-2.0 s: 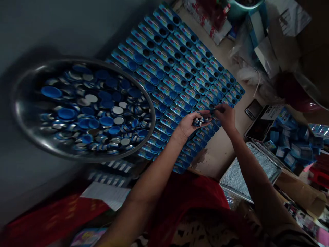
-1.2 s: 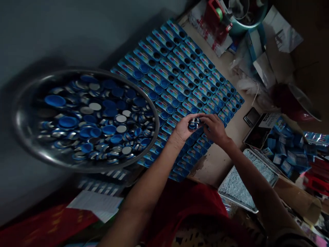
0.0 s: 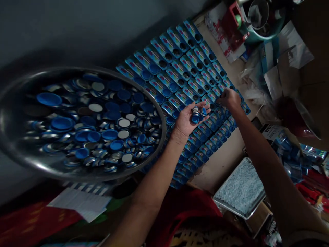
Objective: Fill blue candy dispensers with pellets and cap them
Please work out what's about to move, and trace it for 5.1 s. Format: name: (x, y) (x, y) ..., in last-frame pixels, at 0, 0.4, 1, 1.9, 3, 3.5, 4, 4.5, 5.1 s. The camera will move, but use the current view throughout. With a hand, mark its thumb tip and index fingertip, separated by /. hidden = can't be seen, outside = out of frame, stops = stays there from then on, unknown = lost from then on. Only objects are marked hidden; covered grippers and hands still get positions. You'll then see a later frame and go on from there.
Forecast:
handful of blue and silver caps: (198, 115) (195, 128) (192, 124) (197, 129) (203, 144) (184, 98) (177, 79) (191, 83) (179, 74)
round blue and silver cap: hidden hidden hidden hidden (202, 138) (209, 88) (212, 90) hidden hidden
left hand: (195, 102)/(205, 102) (197, 115)/(202, 115) (191, 109)/(200, 110) (196, 116)/(204, 116) (196, 127)/(210, 133) (188, 78)/(200, 83) (182, 67)/(190, 70) (199, 71)/(202, 74) (187, 63)/(193, 67)
right hand: (219, 99)/(221, 98) (205, 122)/(201, 119) (215, 104)/(214, 103) (208, 121)/(206, 120) (203, 138)/(204, 136) (210, 89)/(209, 86) (210, 91)/(212, 88) (198, 85)/(193, 79) (203, 94)/(206, 88)

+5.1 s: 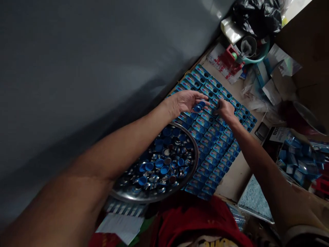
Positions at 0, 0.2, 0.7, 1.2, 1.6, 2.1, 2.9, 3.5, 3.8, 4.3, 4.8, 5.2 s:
handful of blue and silver caps: (199, 106) (198, 108) (194, 98) (194, 97) (195, 97) (196, 92) (191, 95) (183, 93) hidden hidden hidden hidden
left hand: (205, 98)/(209, 99) (200, 104)/(206, 101) (196, 96)/(202, 89) (196, 95)/(199, 86) (199, 95)/(197, 87) (198, 88)/(192, 82) (196, 95)/(191, 88) (185, 88)/(180, 84) (188, 91)/(183, 85) (193, 87)/(191, 77) (130, 156)/(132, 150) (173, 155)/(167, 147)
right hand: (215, 114)/(217, 109) (212, 107)/(212, 105) (214, 97)/(212, 95) (206, 97)/(208, 94) (199, 97)/(198, 97) (206, 98)/(204, 96) (194, 99)/(194, 96) (202, 109)/(200, 109) (202, 110)/(201, 104) (201, 87)/(200, 85) (191, 82)/(197, 85) (195, 87)/(197, 86)

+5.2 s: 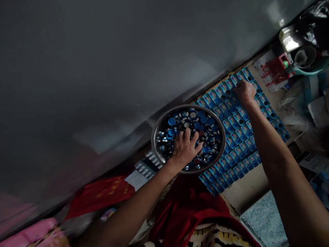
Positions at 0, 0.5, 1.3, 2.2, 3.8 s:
handful of blue and silver caps: hidden (192, 139) (199, 139) (198, 133) (194, 131)
left hand: (200, 142)/(197, 133) (198, 137)/(199, 134) (207, 124)/(202, 133) (206, 127)/(206, 124) (203, 125)/(200, 122)
right hand: (235, 88)/(237, 88) (234, 109)/(236, 112) (205, 135)/(200, 133) (209, 128)/(206, 128) (200, 128)/(199, 127)

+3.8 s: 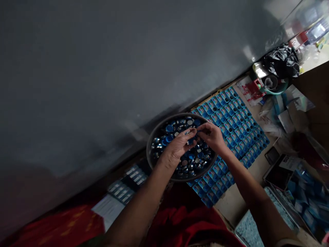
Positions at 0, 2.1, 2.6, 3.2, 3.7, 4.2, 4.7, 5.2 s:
handful of blue and silver caps: (190, 138) (216, 101) (216, 106) (214, 102) (216, 101) (216, 104) (212, 104) (222, 111)
left hand: (199, 131)/(196, 130) (221, 97)/(221, 96) (222, 99)/(220, 98) (221, 95)/(218, 95) (222, 95)/(218, 95) (224, 95)/(223, 99) (213, 88)/(221, 100) (225, 98)/(230, 107)

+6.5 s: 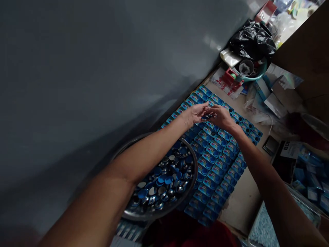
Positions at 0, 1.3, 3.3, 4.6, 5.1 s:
left hand: (209, 104)/(212, 107) (202, 103)/(207, 105) (184, 96)/(184, 94) (172, 163)/(170, 160) (172, 168)/(176, 160)
right hand: (210, 118)/(203, 114) (210, 106)/(208, 105) unknown

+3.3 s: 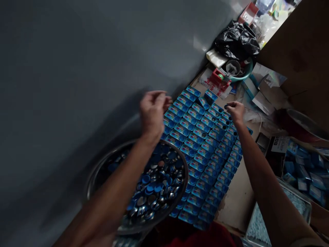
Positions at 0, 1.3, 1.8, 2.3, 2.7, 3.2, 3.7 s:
handful of blue and silver caps: hidden (146, 172) (149, 177) (151, 169) (152, 161) (190, 127) (197, 137)
left hand: (167, 98)/(168, 97) (159, 169)/(157, 167) (158, 175)/(164, 166) unknown

